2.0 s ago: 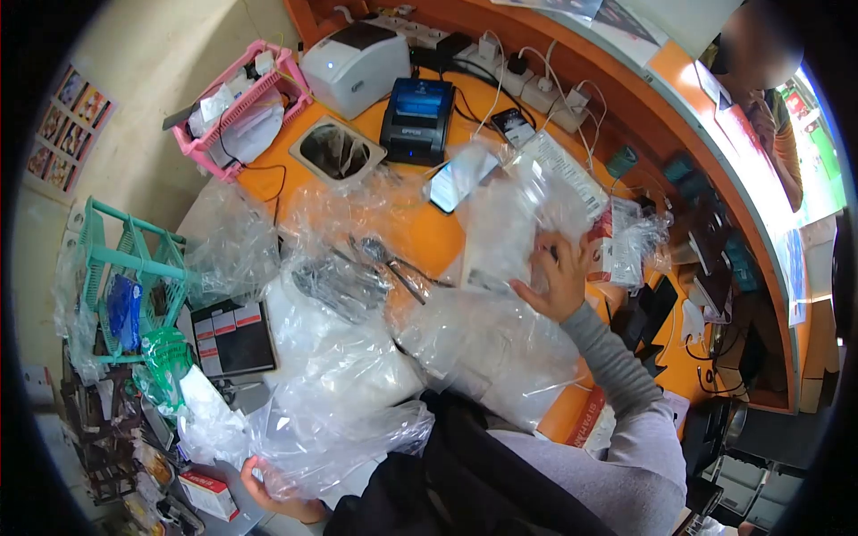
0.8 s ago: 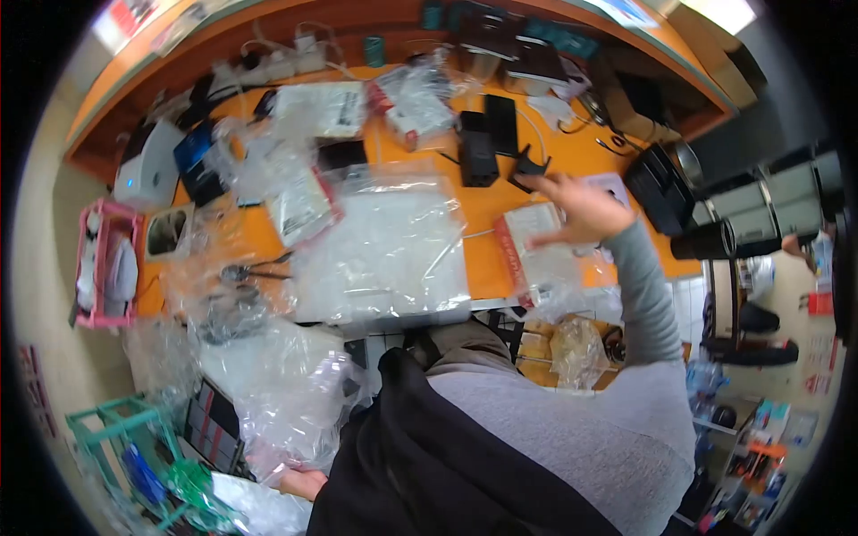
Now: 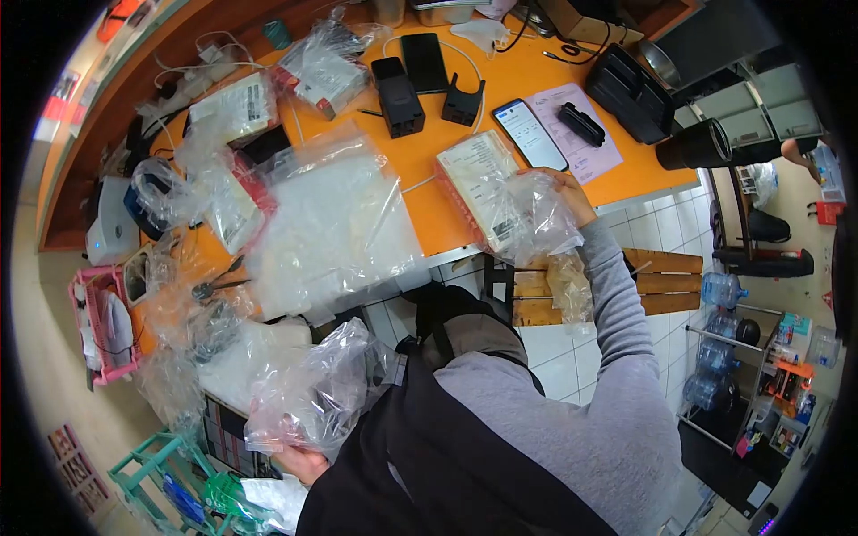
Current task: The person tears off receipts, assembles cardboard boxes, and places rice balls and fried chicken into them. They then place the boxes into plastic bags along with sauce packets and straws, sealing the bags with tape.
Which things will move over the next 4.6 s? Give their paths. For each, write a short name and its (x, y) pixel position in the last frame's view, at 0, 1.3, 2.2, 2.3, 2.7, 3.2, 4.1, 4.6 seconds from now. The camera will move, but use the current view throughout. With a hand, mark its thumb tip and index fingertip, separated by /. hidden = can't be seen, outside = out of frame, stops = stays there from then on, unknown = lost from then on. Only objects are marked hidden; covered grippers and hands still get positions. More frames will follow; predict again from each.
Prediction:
clear plastic bag: (312, 393) outside outside outside outside outside outside outside
left hand: (259, 430)/(261, 412) outside outside outside outside outside outside outside
right hand: (543, 195)/(525, 176) outside outside outside outside outside outside outside

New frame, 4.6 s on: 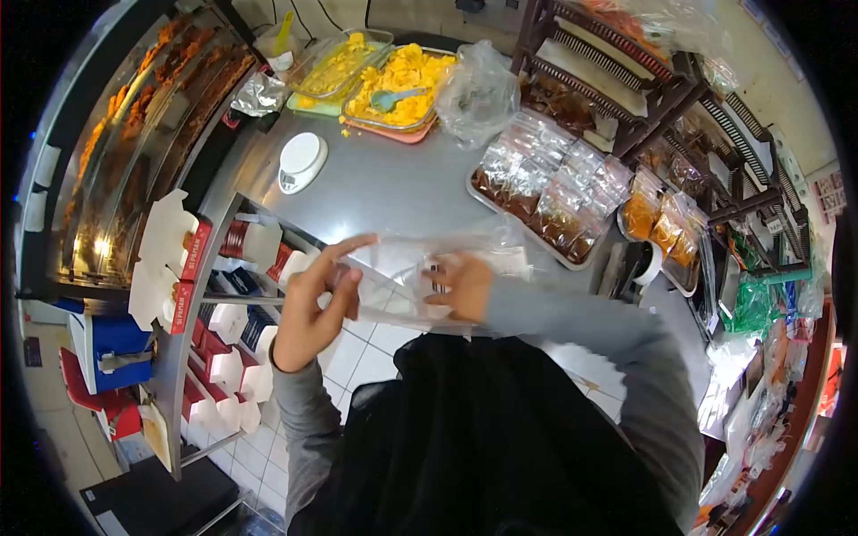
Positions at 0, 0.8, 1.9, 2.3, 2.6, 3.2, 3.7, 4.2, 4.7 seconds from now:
clear plastic bag: (422, 275) (465, 341) (708, 329) (682, 344) (670, 346) (671, 347) (686, 358) (679, 351) (675, 353)
closed red and white takeaway box: (489, 265) (478, 351) (650, 344) (647, 340) (637, 339) (635, 342) (655, 340) (649, 345) (648, 346)
thin twist tie: hidden hidden hidden hidden hidden (759, 365) (723, 363) (684, 359) (684, 362)
left hand: (358, 269)/(369, 239) (487, 352)/(514, 340) (723, 342)/(719, 342) (693, 344)/(688, 337) (673, 353)/(672, 338) (671, 353)/(670, 348) (680, 371)/(686, 360) (682, 358)/(679, 350) (682, 358)/(678, 351)
right hand: (445, 314)/(433, 292) (371, 260)/(401, 257) (716, 342)/(708, 342) (719, 275)/(718, 274) (739, 286)/(738, 283) (755, 371)/(755, 368) (680, 379)/(686, 373) (688, 366)/(687, 361) (684, 370)/(686, 363)

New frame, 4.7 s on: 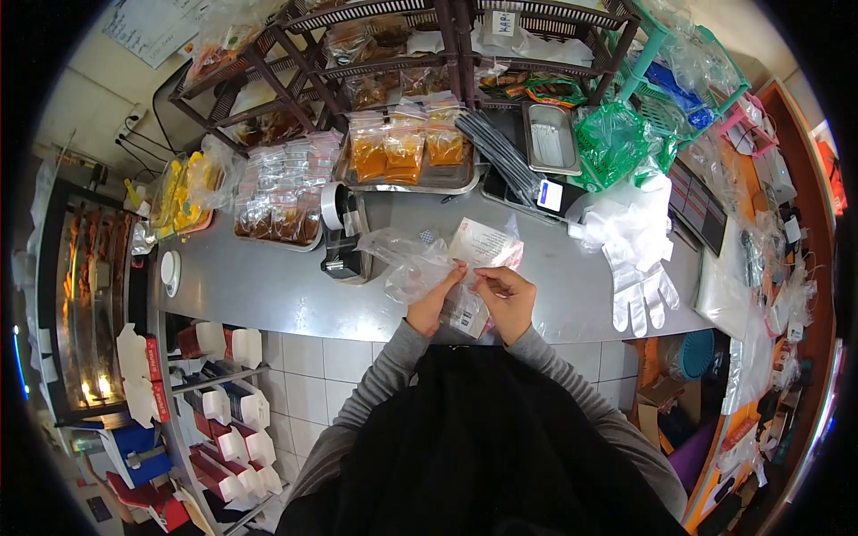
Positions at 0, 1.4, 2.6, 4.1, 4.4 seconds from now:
clear plastic bag: (442, 271) (512, 257) hidden hidden hidden
closed red and white takeaway box: (481, 271) (514, 266) hidden hidden hidden
white paper receipt: hidden hidden (45, 339) outside outside
left hand: (459, 271)/(463, 263) (345, 357)/(348, 351) (47, 338)/(48, 349) outside outside
right hand: (478, 283)/(478, 273) (525, 251)/(520, 232) (152, 337)/(157, 331) (154, 509)/(155, 509) (178, 498)/(180, 495)

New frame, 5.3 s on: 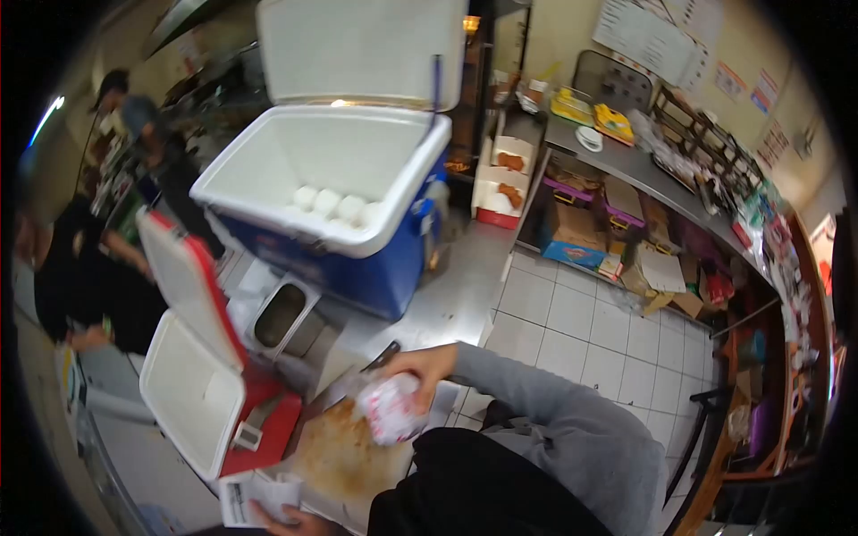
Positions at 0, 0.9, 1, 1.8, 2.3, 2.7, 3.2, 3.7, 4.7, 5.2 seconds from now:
white paper receipt: (259, 500) (540, 201) (542, 186) (642, 166) (646, 174) stops
paper-wrapped rice ball: (393, 407) (495, 165) (490, 177) (643, 117) (635, 153) stops
open takeaway box with fried chicken: (512, 158) (502, 163) (495, 172) (644, 122) (638, 153) stops
left hand: (284, 507)/(255, 503) (545, 206)/(543, 189) (548, 191)/(546, 175) (646, 166)/(635, 147) (645, 173)/(627, 148) (646, 191)/(650, 184) (644, 189)/(650, 183) (638, 182)/(644, 179) (639, 180)/(643, 177) (645, 179)/(648, 175)
right hand: (423, 415)/(380, 401) (514, 142)/(520, 135) (512, 145)/(515, 142) (667, 120)/(667, 127) (660, 156)/(660, 156) (651, 173)/(649, 168) (652, 175)/(650, 172) (642, 136)/(639, 134) (635, 136)/(634, 136) (634, 134)/(631, 134)

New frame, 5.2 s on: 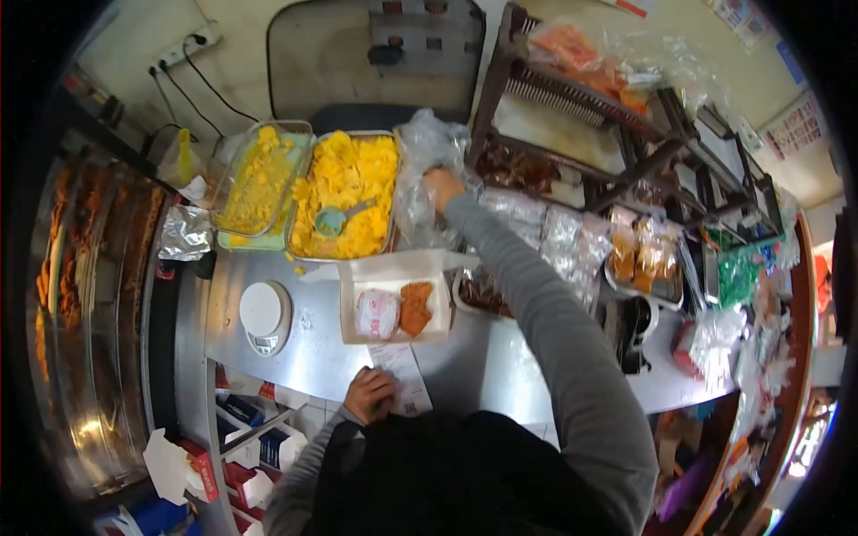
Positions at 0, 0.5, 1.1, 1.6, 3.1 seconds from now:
open takeaway box with fried chicken: (394, 303) (394, 303) (394, 303) (394, 303) (403, 339)
green vegetable garnish: hidden (452, 186) (392, 301) stops
left hand: (385, 399)/(392, 392) (392, 392)/(390, 388) (391, 392)/(389, 385) (391, 390)/(389, 385) (355, 296)/(363, 287)
right hand: (423, 189)/(422, 185) (476, 192)/(490, 193) (490, 245)/(501, 234) (519, 176)/(526, 171) (443, 301)/(439, 288)

